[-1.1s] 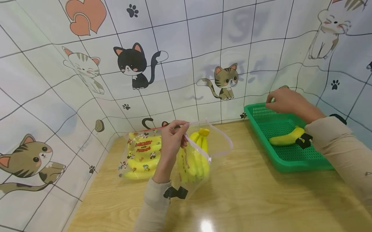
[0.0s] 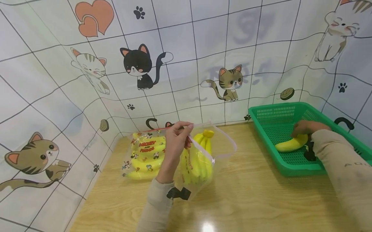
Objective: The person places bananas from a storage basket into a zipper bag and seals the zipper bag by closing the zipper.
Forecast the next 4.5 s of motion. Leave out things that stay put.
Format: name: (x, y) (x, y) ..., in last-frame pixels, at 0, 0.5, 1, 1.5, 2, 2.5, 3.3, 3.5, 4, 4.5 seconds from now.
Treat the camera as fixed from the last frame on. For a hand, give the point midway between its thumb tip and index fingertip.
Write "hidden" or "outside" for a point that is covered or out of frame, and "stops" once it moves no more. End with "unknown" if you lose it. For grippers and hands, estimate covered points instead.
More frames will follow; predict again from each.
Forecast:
single yellow banana: hidden hidden (295, 134) (290, 129) (284, 115) (263, 104) (224, 120) (218, 130) (208, 138) (206, 144)

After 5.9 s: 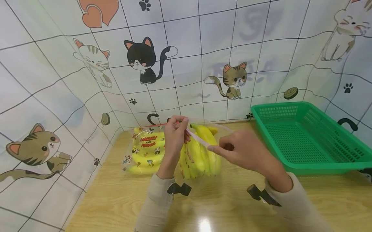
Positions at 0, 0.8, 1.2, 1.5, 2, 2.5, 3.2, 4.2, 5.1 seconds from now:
clear bag of bananas with pink zipper: (199, 156) (199, 153) (203, 150) (208, 148) (209, 147) (211, 150) (212, 151) (215, 151) (217, 151)
left hand: (190, 119) (186, 117) (192, 117) (200, 117) (213, 117) (236, 119) (232, 120) (228, 123) (214, 123)
right hand: (220, 152) (222, 139) (227, 123) (232, 119) (233, 121) (234, 123) (236, 124) (235, 123) (242, 123)

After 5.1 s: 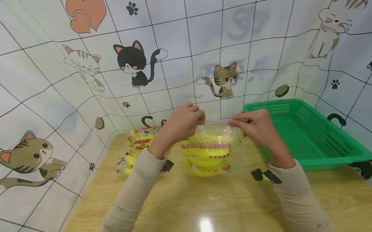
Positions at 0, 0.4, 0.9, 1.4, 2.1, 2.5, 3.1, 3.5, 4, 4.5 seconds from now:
clear bag of bananas with pink zipper: (208, 151) (207, 151) (208, 151) (209, 150) (209, 151) (209, 150) (206, 140) (204, 142) (203, 146) hidden
left hand: (205, 123) (197, 123) (185, 124) (177, 124) (178, 122) (197, 145) (196, 140) (191, 141) (190, 143) unknown
right hand: (231, 122) (233, 122) (234, 122) (235, 122) (238, 126) (236, 125) (228, 135) (221, 141) (220, 143) unknown

